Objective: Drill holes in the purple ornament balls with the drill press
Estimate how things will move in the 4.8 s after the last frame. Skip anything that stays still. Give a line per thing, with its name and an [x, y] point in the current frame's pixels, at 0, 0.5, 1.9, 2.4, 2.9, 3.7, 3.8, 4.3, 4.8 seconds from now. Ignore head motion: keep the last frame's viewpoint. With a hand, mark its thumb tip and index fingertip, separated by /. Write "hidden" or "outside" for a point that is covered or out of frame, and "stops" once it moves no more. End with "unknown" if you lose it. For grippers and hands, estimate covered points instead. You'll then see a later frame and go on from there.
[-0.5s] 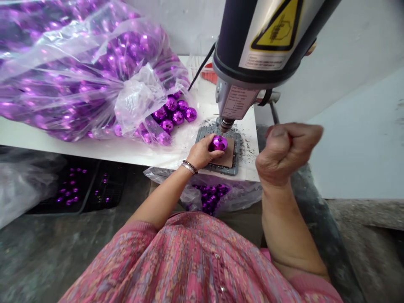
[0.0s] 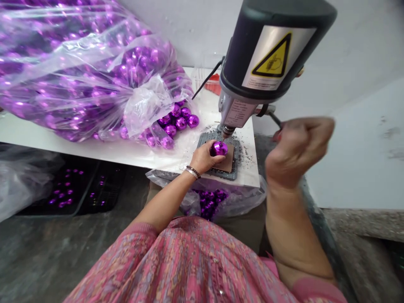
purple ornament ball: [220, 149] [223, 166] hidden hidden hidden hidden hidden hidden hidden
purple ornament ball: [193, 121] [193, 121] [213, 147] [217, 149] [219, 149] [220, 150] [220, 150] [220, 149] [218, 196]
drill press lever with red knob: [276, 120] [291, 93] hidden hidden hidden [272, 125] [272, 125] [282, 110] [286, 106]
left hand: [223, 157]/[220, 147] [223, 175]/[224, 159] [216, 151]/[216, 145] [217, 156]/[216, 142] [219, 157]/[219, 142] [220, 158]/[220, 142] [220, 158]/[221, 143] [220, 159]/[221, 145] [216, 185]/[223, 165]
right hand: [294, 123]/[283, 130] [319, 51]/[304, 65] unknown

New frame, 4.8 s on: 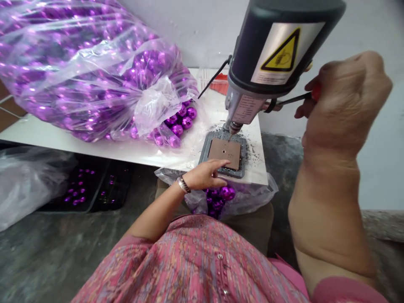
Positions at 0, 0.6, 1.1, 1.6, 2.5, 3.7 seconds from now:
purple ornament ball: hidden hidden [212, 141] [219, 145] [225, 148] [226, 147]
drill press lever with red knob: [296, 99] [296, 100] [295, 101] [296, 102] [297, 101] [289, 110]
left hand: [224, 181]/[230, 162] [184, 133]/[179, 125] [213, 138]/[210, 135] [224, 153]/[221, 139] [227, 156]/[227, 143] [229, 155]/[228, 148]
right hand: [334, 57]/[326, 79] [332, 73]/[324, 92] [329, 74]/[325, 90] [324, 74]/[323, 93] [331, 65]/[328, 85] [302, 114]/[308, 116]

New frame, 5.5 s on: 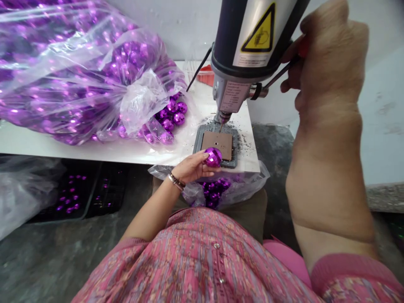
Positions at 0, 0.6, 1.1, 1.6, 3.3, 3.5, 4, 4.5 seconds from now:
purple ornament ball: [213, 157] [222, 182] hidden hidden hidden hidden hidden hidden
purple ornament ball: hidden hidden hidden hidden hidden [174, 121] [163, 173] hidden
drill press lever with red knob: [281, 73] [281, 75] [281, 76] [279, 76] [278, 83] [278, 83] [276, 86] hidden
left hand: [212, 155]/[216, 153] [224, 192]/[226, 171] [207, 162]/[209, 156] [179, 121]/[181, 114] [173, 127]/[166, 123] [176, 129]/[169, 118] [161, 176]/[164, 165] [110, 153]/[107, 145]

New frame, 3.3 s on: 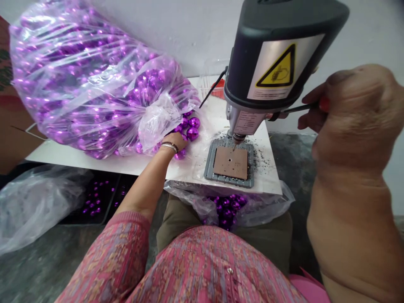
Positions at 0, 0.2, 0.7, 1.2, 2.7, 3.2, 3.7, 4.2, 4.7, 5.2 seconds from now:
purple ornament ball: hidden [187, 136] [176, 188] hidden hidden hidden hidden hidden hidden hidden
purple ornament ball: hidden hidden hidden hidden [222, 152] [226, 151] [231, 155] stops
drill press lever with red knob: [302, 108] [302, 107] [300, 111] hidden hidden hidden [307, 94] [300, 128] [288, 126] [290, 125]
left hand: [186, 141]/[180, 137] [189, 144]/[183, 132] [174, 192]/[176, 180] [128, 167]/[127, 160] [230, 153]/[225, 146] [232, 158]/[227, 145] [234, 165]/[232, 147] stops

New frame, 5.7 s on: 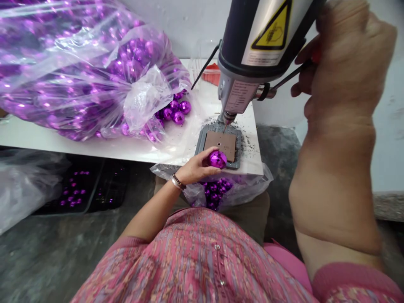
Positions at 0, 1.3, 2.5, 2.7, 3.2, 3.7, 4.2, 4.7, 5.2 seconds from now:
purple ornament ball: [218, 160] [190, 56] [231, 190] [218, 194] hidden hidden hidden hidden hidden
purple ornament ball: [179, 118] [179, 118] [179, 118] [179, 118] [188, 125] [202, 135] [213, 139] [218, 140] [220, 141]
drill press lever with red knob: [292, 75] [284, 81] [283, 86] [284, 86] [286, 85] [288, 86] [292, 85] [290, 86] [279, 97]
right hand: [329, 7]/[304, 47] [311, 30]/[293, 69] [305, 43]/[291, 81] [306, 47]/[293, 81] [315, 43]/[298, 85] [323, 42]/[301, 85] [321, 42]/[307, 78] [316, 47]/[307, 79] [294, 94]/[286, 112]

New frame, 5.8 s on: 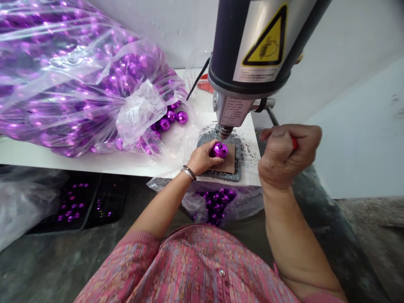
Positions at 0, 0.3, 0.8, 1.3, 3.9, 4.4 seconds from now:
purple ornament ball: [220, 151] [220, 151] [219, 183] hidden hidden hidden
purple ornament ball: [182, 118] [182, 118] [182, 118] [182, 119] [122, 201] hidden
drill press lever with red knob: [273, 118] [269, 121] [286, 102] [282, 103] hidden [294, 73]
left hand: [221, 160]/[220, 141] [221, 161]/[220, 141] [216, 192]/[223, 169] [179, 122]/[181, 112] [116, 198]/[122, 196] [178, 155]/[174, 142]
right hand: [278, 133]/[271, 136] [275, 136]/[269, 139] [327, 61]/[310, 95] [318, 71]/[292, 103] unknown

